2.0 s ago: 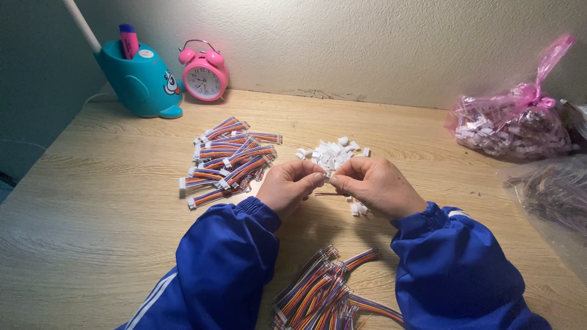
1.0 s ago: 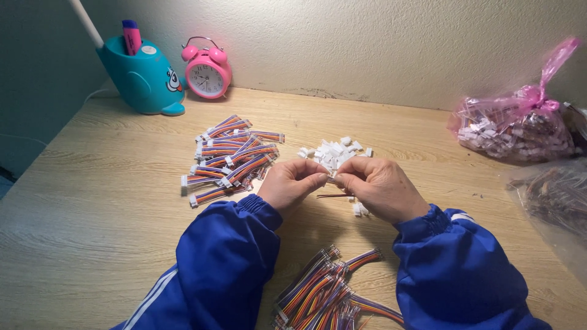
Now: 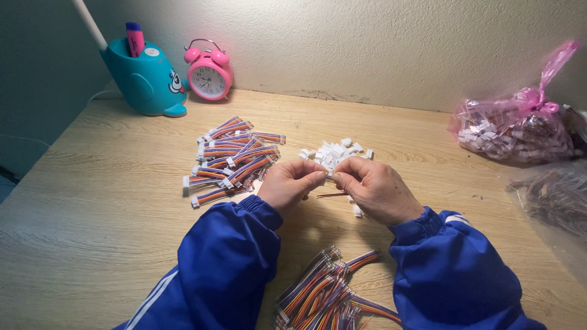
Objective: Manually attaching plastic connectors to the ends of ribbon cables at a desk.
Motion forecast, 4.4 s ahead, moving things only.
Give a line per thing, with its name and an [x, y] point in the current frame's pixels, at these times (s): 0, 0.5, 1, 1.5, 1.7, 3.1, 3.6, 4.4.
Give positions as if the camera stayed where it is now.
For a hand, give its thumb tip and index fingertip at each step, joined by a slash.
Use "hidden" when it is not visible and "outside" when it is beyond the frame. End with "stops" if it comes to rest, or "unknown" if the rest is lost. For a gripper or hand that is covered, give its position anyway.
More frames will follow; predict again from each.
multicolored ribbon cable with white connector: [332, 182] [333, 181] [332, 178] [336, 178] [344, 175] [330, 184] [335, 189] [337, 192]
left hand: [325, 176]/[324, 172] [324, 174]/[324, 168] [324, 172]/[323, 168] [306, 171]/[306, 166] [299, 166]/[300, 168] [323, 187]/[322, 191] [332, 196]/[326, 199] [326, 195]/[326, 200]
right hand: [337, 175]/[336, 179] [332, 183]/[335, 186] [332, 181]/[334, 184] [354, 180]/[357, 191] [365, 177]/[367, 191] [346, 197]/[349, 205] [355, 202]/[359, 210] [362, 201]/[366, 212]

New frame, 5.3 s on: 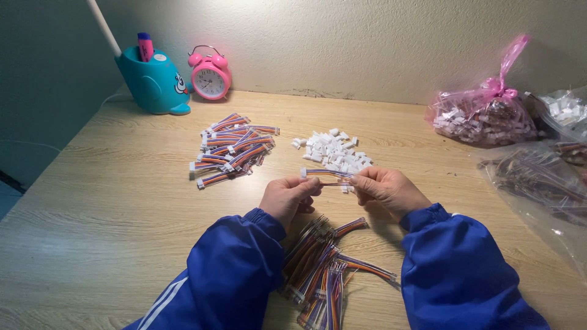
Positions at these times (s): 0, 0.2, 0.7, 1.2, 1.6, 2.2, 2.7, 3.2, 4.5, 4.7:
multicolored ribbon cable with white connector: [331, 175] [332, 178] [330, 180] [333, 183] [333, 184] [333, 186] [329, 191] [333, 188] [338, 185] [338, 184]
left hand: [320, 181]/[318, 187] [323, 180]/[320, 187] [329, 182]/[325, 188] [329, 191]/[325, 188] [322, 186]/[320, 189] [320, 189]/[318, 187] [321, 194]/[321, 193] [325, 194]/[323, 192] [315, 187]/[312, 189] [317, 188]/[313, 190]
right hand: [351, 179]/[355, 187] [344, 174]/[351, 159] [329, 186]/[330, 183] [338, 188]/[338, 191] [335, 190]/[338, 195] [334, 195]/[338, 198] [325, 199]/[334, 205] [325, 197]/[331, 203] [354, 197]/[355, 172] [353, 197]/[354, 173]

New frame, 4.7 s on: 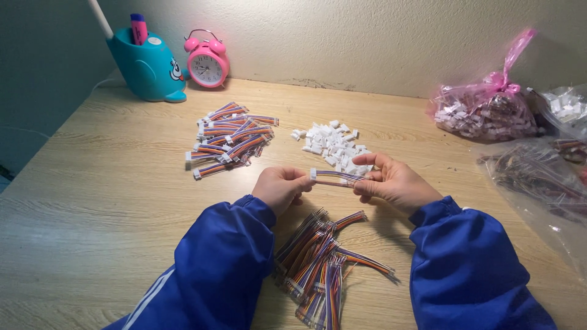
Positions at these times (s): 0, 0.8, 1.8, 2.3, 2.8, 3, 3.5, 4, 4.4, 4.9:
multicolored ribbon cable with white connector: [338, 176] [333, 179] [331, 184] [322, 168] [323, 169] [323, 169] [321, 165] [315, 155] [308, 146] [307, 145]
left hand: [316, 180]/[312, 181] [323, 182]/[321, 182] [320, 181]/[317, 178] [308, 168]/[310, 162] [308, 170]/[310, 163] [307, 169]/[310, 164] [306, 166]/[308, 162] [301, 157]/[306, 153] [293, 147]/[297, 144] [292, 146]/[297, 143]
right hand: [353, 189]/[354, 165] [330, 186]/[332, 186] [325, 194]/[329, 196] [320, 176]/[326, 180] [322, 175]/[327, 180] [323, 175]/[328, 181] [321, 170]/[325, 175] [317, 164]/[319, 167] [310, 152]/[312, 156] [309, 151]/[311, 154]

